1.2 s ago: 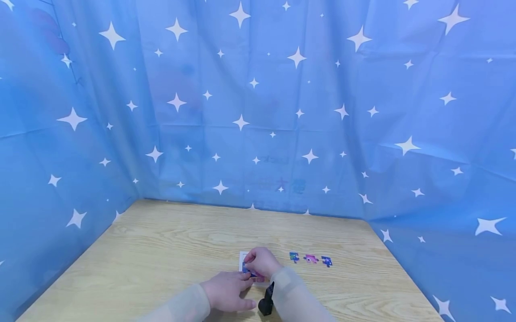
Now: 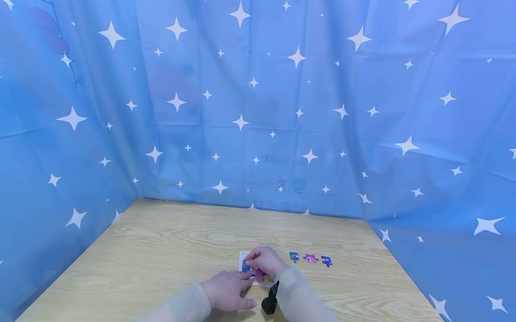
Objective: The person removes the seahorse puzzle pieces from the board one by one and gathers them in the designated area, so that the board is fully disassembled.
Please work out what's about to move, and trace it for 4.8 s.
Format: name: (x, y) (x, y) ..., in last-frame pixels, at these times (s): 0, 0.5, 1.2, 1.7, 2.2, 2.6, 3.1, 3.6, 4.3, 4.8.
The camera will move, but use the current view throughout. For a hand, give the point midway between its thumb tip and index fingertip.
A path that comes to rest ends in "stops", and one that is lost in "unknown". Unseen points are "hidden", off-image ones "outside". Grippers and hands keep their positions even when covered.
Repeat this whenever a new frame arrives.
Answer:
blue and white puzzle piece: (247, 267) (247, 266) (250, 264) (269, 262) (288, 264) (296, 270) (297, 271) (297, 271) hidden hidden
right hand: (252, 264) (252, 264) (256, 258) (278, 257) (297, 261) (305, 267) (306, 270) (305, 268) (275, 262) (262, 265)

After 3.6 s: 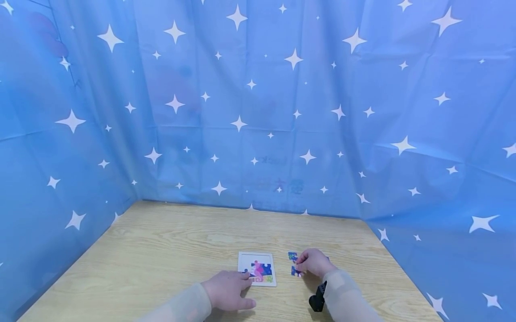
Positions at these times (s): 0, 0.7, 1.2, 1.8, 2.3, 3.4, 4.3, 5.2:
pink puzzle piece: (257, 268) (257, 268) (256, 268) (255, 269) (256, 269) (256, 267) (257, 267) (271, 263)
right hand: (304, 267) (273, 262) (260, 265) (261, 265) (261, 265) (261, 261) (262, 260) (276, 255)

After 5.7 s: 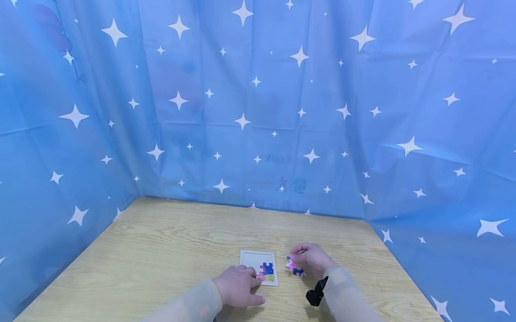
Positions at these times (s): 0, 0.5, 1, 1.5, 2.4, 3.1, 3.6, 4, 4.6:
pink puzzle piece: (291, 264) (307, 269) (314, 272) stops
right hand: (299, 258) (314, 262) (322, 267) (322, 269) (309, 261) (277, 259) (272, 266) stops

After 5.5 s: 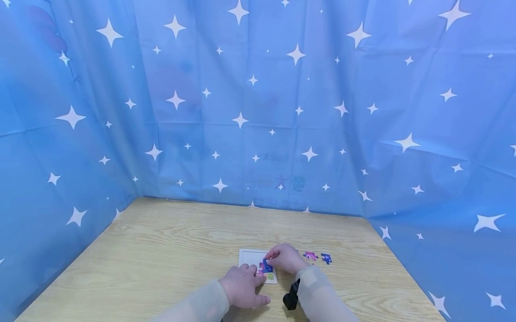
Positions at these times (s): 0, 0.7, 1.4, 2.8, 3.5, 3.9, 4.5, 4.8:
dark blue puzzle piece: (267, 266) (269, 262) (310, 264) (331, 274) stops
left hand: (275, 290) (275, 290) (275, 290) (275, 290) (276, 290) (275, 290) (272, 291) (263, 292)
right hand: (273, 262) (276, 258) (317, 262) (337, 268) (297, 257) (273, 262) (272, 269) (272, 269)

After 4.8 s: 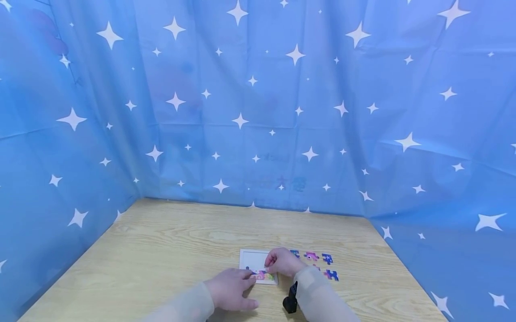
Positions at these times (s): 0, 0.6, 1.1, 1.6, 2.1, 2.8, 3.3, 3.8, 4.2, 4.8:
peach and blue puzzle piece: (248, 270) (248, 270) (247, 273) (246, 273) (245, 274) (245, 273) (245, 272) (247, 272) (254, 266) (282, 268)
right hand: (272, 269) (268, 265) (254, 272) (254, 273) (254, 273) (254, 268) (253, 268) (255, 266) (262, 259) (290, 264)

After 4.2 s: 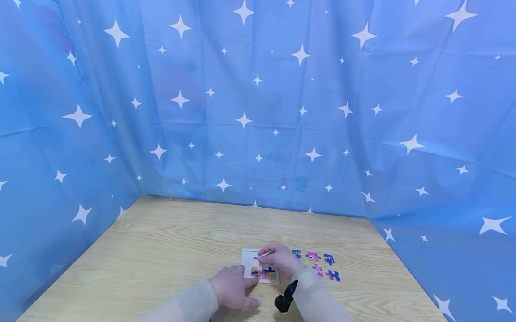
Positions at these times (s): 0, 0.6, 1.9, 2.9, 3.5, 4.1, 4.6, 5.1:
peach and blue puzzle piece: (256, 265) (285, 268) (301, 287) hidden hidden hidden hidden hidden
right hand: (265, 259) (292, 263) (308, 281) (263, 269) stops

